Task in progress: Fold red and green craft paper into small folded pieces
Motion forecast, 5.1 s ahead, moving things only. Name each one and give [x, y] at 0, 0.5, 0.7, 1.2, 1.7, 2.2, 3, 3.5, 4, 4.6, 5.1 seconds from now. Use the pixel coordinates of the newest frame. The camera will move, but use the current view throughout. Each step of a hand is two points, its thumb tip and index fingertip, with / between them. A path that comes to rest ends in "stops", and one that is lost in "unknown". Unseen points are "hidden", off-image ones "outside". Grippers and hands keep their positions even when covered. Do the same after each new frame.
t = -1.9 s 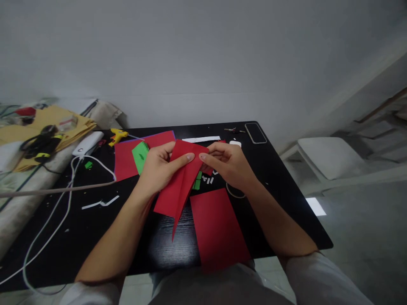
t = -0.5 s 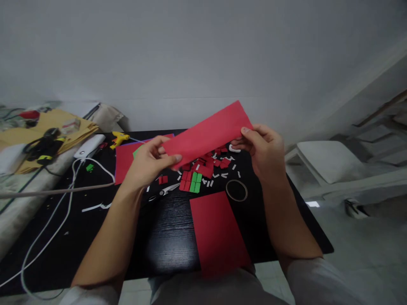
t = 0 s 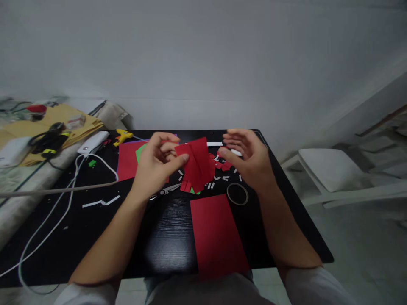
folded red paper strip: [196, 164] [209, 189] [209, 187] [214, 190] [217, 190] [218, 191] [221, 196] [220, 195] [221, 196] [221, 191] [216, 186]
left hand: [190, 155]/[176, 141] [203, 165]/[199, 154] [203, 165]/[200, 152] [203, 165]/[203, 153] [202, 166]/[203, 154] [202, 167]/[204, 154] [201, 175]/[205, 166] [201, 176]/[203, 167] [202, 176]/[203, 168] [199, 168]/[197, 170] [196, 165]/[192, 168]
right hand: [220, 149]/[228, 133] [203, 160]/[206, 154] [204, 159]/[206, 154] [205, 158]/[206, 154] [205, 159]/[206, 155] [205, 160]/[206, 156] [201, 169]/[206, 164] [200, 171]/[205, 163] [200, 171]/[205, 163] [201, 167]/[206, 160] [204, 164]/[207, 158]

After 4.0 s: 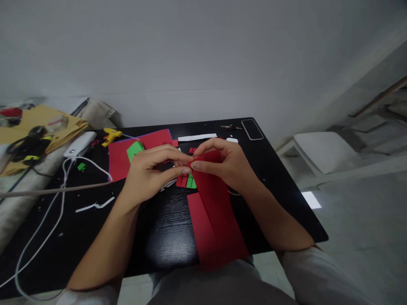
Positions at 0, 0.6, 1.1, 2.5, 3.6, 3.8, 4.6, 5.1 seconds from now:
folded red paper strip: [213, 191] [214, 185] [209, 180] [201, 178] [188, 210] [180, 222] [183, 233] [187, 251]
left hand: [193, 171]/[193, 162] [189, 163]/[187, 166] [186, 160]/[183, 164] [185, 157]/[184, 159] [165, 205]/[164, 212] [155, 222]/[154, 226] [167, 256]/[172, 237] [175, 276]/[184, 266]
right hand: [189, 167]/[194, 158] [191, 162]/[196, 154] [194, 158]/[197, 151] [187, 165]/[192, 159] [201, 215]/[194, 212] [197, 243]/[187, 234] [189, 264]/[181, 244] [200, 273]/[189, 268]

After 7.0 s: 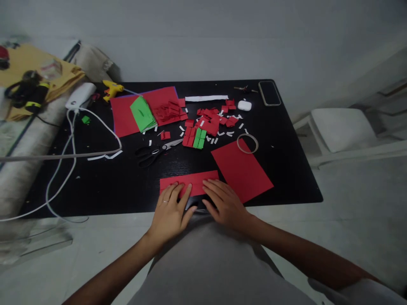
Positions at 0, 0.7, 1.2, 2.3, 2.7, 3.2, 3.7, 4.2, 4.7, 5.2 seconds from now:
folded red paper strip: [189, 184] [191, 179] [190, 176] [191, 176] [191, 176] [191, 176] [191, 175] [190, 181] [194, 198] [197, 197]
left hand: [193, 205]/[191, 186] [190, 191]/[192, 180] [192, 191]/[202, 179] [173, 188]/[169, 176] [174, 188]/[168, 176] [180, 186]/[172, 173] [201, 196]/[198, 179] [173, 194]/[175, 186] [181, 214]/[186, 210] [184, 212]/[189, 209]
right hand: [205, 200]/[201, 188] [215, 192]/[206, 181] [209, 194]/[201, 179] [187, 193]/[178, 181] [194, 194]/[190, 180] [209, 196]/[205, 180] [209, 196]/[205, 181] [207, 191]/[202, 186] [200, 211]/[196, 205] [198, 212]/[191, 209]

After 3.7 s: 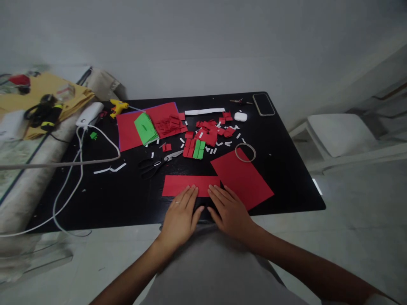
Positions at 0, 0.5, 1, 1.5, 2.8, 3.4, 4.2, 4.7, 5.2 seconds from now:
folded red paper strip: [191, 186] [191, 192] [195, 209] stops
left hand: [202, 207]/[199, 189] [174, 205]/[176, 197] [182, 226]/[188, 221] [185, 224]/[191, 220] [187, 223]/[191, 220] [194, 221]/[195, 210] [192, 219]/[194, 209] [190, 220]/[191, 211] [177, 220]/[173, 212]
right hand: [210, 207]/[206, 191] [208, 201]/[202, 196] [202, 223]/[197, 215] [200, 223]/[193, 220] [199, 223]/[194, 222] [211, 222]/[202, 216] [224, 220]/[211, 210] [229, 218]/[218, 209] [226, 217]/[218, 209]

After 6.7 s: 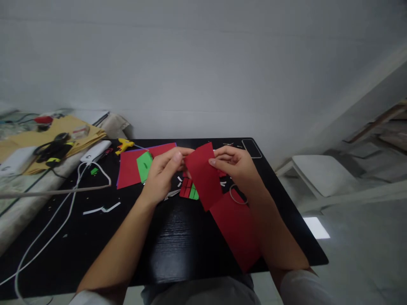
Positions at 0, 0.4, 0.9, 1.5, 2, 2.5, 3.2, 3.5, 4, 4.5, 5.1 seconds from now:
folded red paper strip: [205, 175] [204, 178] [197, 177] [189, 185] [186, 186] [184, 190] [178, 196] [177, 196] [178, 199] [179, 200] [180, 196]
left hand: [186, 153]/[195, 156] [195, 156]/[197, 157] [204, 163]/[202, 161] [206, 168]/[193, 168] [202, 164]/[202, 167] [204, 167]/[200, 170] [202, 172]/[198, 176] [202, 172]/[198, 175] [204, 176]/[198, 178] [203, 177]/[198, 178] [202, 172]/[197, 175]
right hand: [207, 161]/[210, 158] [205, 161]/[210, 157] [203, 165]/[206, 164] [207, 163]/[207, 159] [205, 166]/[206, 160] [203, 168]/[204, 162] [200, 176]/[201, 169] [202, 175]/[202, 170] [202, 176]/[201, 173] [201, 177]/[201, 174] [200, 172]/[202, 172]

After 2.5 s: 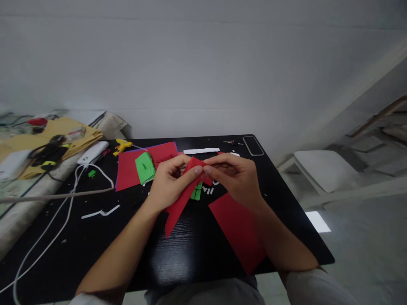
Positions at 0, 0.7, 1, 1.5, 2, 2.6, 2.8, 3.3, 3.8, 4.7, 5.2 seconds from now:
folded red paper strip: [183, 193] [177, 200] [176, 201] [177, 204] [179, 205] [180, 200] [181, 199] [188, 195] [191, 192] [190, 191] [197, 184]
left hand: [204, 168]/[200, 171] [202, 174]/[198, 177] [202, 174]/[198, 177] [204, 178]/[198, 180] [204, 179]/[198, 180] [203, 174]/[197, 177] [202, 172]/[197, 177] [196, 166]/[193, 169] [201, 166]/[197, 166] [201, 164]/[197, 168] [206, 169]/[202, 172]
right hand: [204, 170]/[204, 163] [201, 178]/[201, 171] [202, 177]/[202, 172] [202, 178]/[202, 175] [202, 179]/[201, 176] [200, 175]/[202, 173] [201, 173]/[203, 173] [204, 169]/[206, 171] [207, 164]/[210, 167] [205, 160]/[209, 163] [213, 153]/[217, 156]

